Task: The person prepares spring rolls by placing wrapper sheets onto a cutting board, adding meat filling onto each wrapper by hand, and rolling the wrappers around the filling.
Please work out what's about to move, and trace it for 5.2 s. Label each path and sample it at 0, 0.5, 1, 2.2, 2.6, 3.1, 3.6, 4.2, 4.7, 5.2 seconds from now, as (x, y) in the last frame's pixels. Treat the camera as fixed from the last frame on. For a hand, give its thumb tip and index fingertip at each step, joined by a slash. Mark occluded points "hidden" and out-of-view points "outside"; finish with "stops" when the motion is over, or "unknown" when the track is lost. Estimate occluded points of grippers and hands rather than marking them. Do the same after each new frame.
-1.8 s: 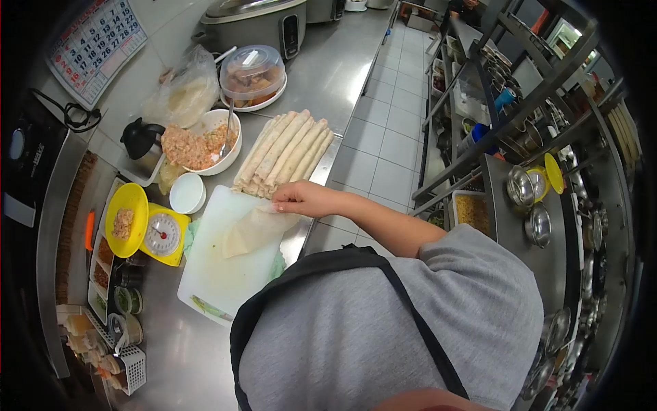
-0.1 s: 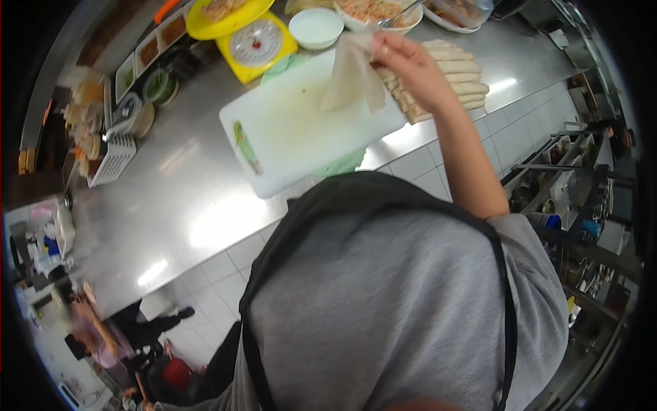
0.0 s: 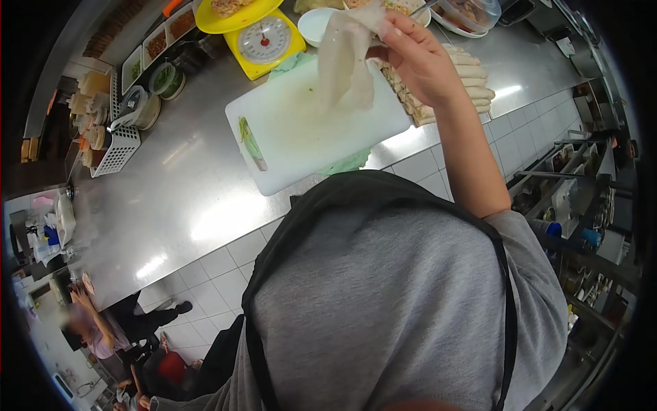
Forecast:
thin round spring roll wrapper: hidden hidden (347, 85) (319, 100) (324, 120) (336, 102) (319, 105) (323, 112) stops
portion of pink meat filling: (232, 5) (232, 5) (232, 5) (232, 5) (232, 5) (232, 5) (232, 5) (228, 10) (324, 105) (324, 105)
metal spoon: (420, 9) (420, 9) (420, 9) (420, 9) (420, 9) (420, 9) (420, 9) (420, 9) (420, 9) outside

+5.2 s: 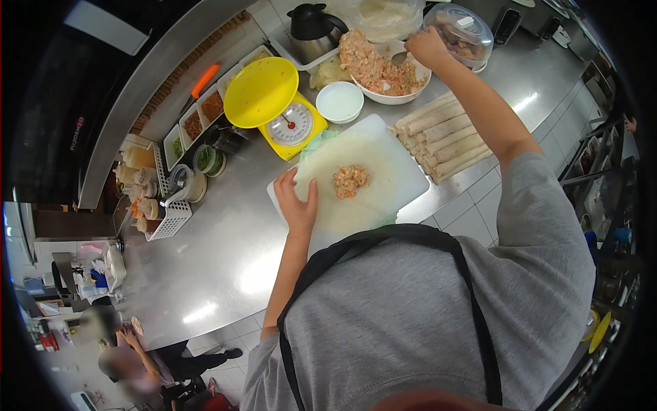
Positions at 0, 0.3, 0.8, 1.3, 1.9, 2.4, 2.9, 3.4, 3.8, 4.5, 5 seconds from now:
metal spoon: (401, 57) (404, 63) (400, 71) (407, 78) (395, 41) (259, 87) (280, 44) (414, 55) (407, 72) (396, 87) (403, 85)
portion of pink meat filling: hidden hidden hidden hidden (380, 39) (256, 89) (260, 99) stops
left hand: (314, 175)/(302, 165) (383, 105)/(379, 95) (386, 97)/(381, 90) (386, 96)/(378, 85) (373, 109)/(360, 80) (313, 199)/(304, 186) (308, 208)/(301, 197) (317, 193)/(311, 183) (373, 113)/(366, 103) (387, 95)/(378, 90) (387, 96)/(380, 85)
right hand: (415, 51)/(413, 51) (410, 54)/(414, 57) (412, 78)/(410, 81) (414, 85)/(408, 82) (400, 47)/(395, 44) (285, 70)/(267, 67) (312, 44)/(301, 37) (430, 53)/(426, 49) (425, 63)/(417, 62) (410, 82)/(404, 80) (413, 80)/(406, 78)

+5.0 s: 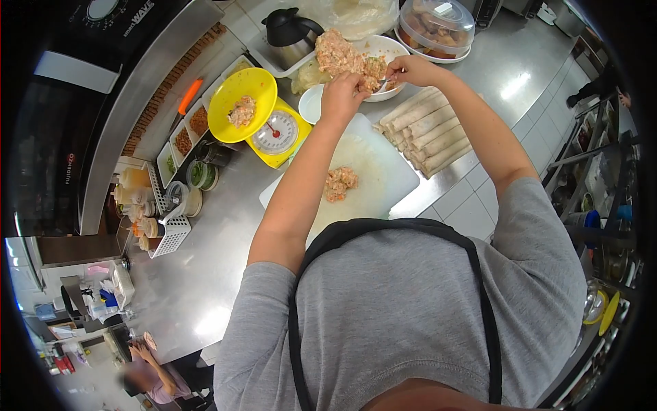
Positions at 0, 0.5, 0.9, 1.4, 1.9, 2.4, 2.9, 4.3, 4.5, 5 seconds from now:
portion of pink meat filling: (341, 183) (341, 183) (341, 183) (341, 183) (341, 183) (353, 150) (333, 188) (335, 187) stops
metal spoon: (383, 81) (332, 51) (232, 96) (367, 56) (390, 93) stops
left hand: (368, 94)/(360, 84) (346, 135)/(325, 106) (305, 212)/(288, 196) (307, 228)/(297, 217) (312, 219)/(303, 208) (329, 222)/(306, 201) (326, 200)/(317, 188) (333, 196)/(326, 186) (332, 196)/(325, 184) (336, 200)/(320, 170)
right hand: (394, 75)/(387, 73) (347, 49)/(340, 46) (265, 75)/(248, 70) (388, 52)/(377, 46) (342, 159)/(330, 144) (341, 155)/(336, 143) (344, 186)/(329, 174) (340, 190)/(332, 183) (341, 191)/(332, 182) (350, 194)/(333, 177)

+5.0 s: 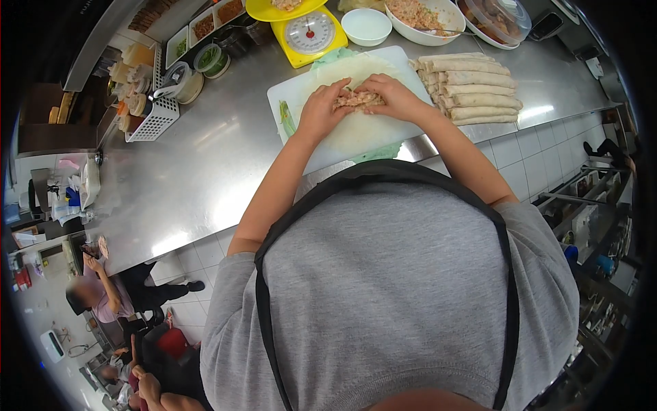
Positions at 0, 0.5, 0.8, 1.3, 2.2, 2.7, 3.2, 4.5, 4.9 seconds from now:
portion of pink meat filling: (357, 100) (357, 101) (357, 101) (361, 101) (375, 95) (379, 98) (375, 96) (379, 94) (371, 97)
left hand: (352, 112)/(348, 76) (322, 86)/(308, 71) (320, 79)/(314, 76) (353, 96)/(349, 90) (378, 105)/(374, 77) (380, 106)/(378, 88) (383, 104)/(382, 72) (389, 100)/(384, 79) (368, 105)/(367, 77)
right hand: (369, 111)/(357, 89) (378, 65)/(378, 54) (381, 62)/(381, 53) (373, 95)/(371, 89) (387, 103)/(379, 83) (390, 100)/(385, 90) (395, 97)/(390, 85) stops

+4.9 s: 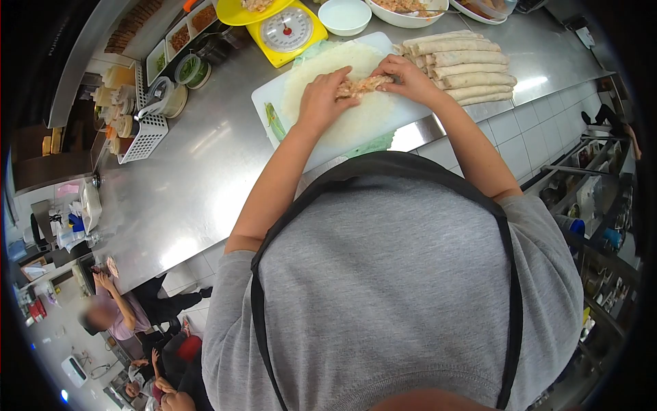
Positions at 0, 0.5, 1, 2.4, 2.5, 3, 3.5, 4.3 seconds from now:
portion of pink meat filling: (357, 87) (338, 94) (327, 101) (335, 97) (335, 97) (330, 100) (324, 99) (324, 102)
left hand: (355, 97)/(350, 69) (327, 97)/(322, 84) (327, 109)/(316, 84) (332, 99)/(329, 85) (332, 98)/(328, 90) (324, 101)/(320, 89) (309, 109)/(304, 89) (301, 115)/(296, 99)
right hand: (381, 86)/(375, 74) (350, 83)/(344, 76) (343, 101)/(336, 92) (347, 93)/(339, 83) (345, 94)/(339, 87) (343, 97)/(339, 91) (325, 104)/(319, 94) (318, 109)/(314, 100)

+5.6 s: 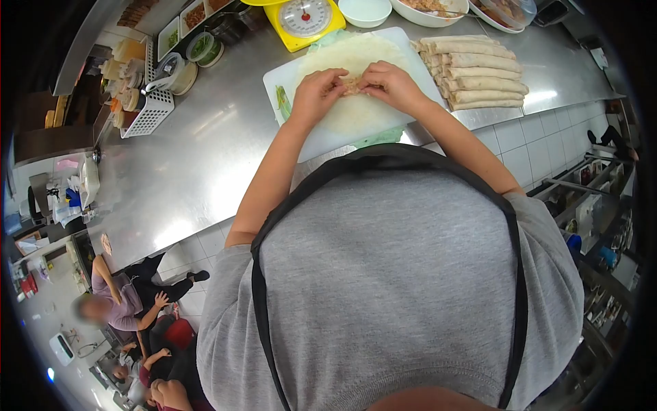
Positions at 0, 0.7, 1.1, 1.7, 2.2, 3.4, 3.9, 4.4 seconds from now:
portion of pink meat filling: (351, 85) (366, 82) (371, 81) (346, 87) (360, 84) (351, 86) (343, 88) (349, 86)
left hand: (346, 91)/(346, 69) (373, 87)/(368, 50) (386, 91)/(379, 46) (395, 83)/(390, 42) (338, 99)/(326, 58) (315, 101)/(306, 68) stops
right hand: (367, 92)/(363, 82) (379, 80)/(377, 74) (393, 79)/(392, 71) (403, 82)/(397, 70) (398, 84)/(392, 69) (325, 101)/(319, 87) (331, 100)/(326, 84) (333, 100)/(328, 86)

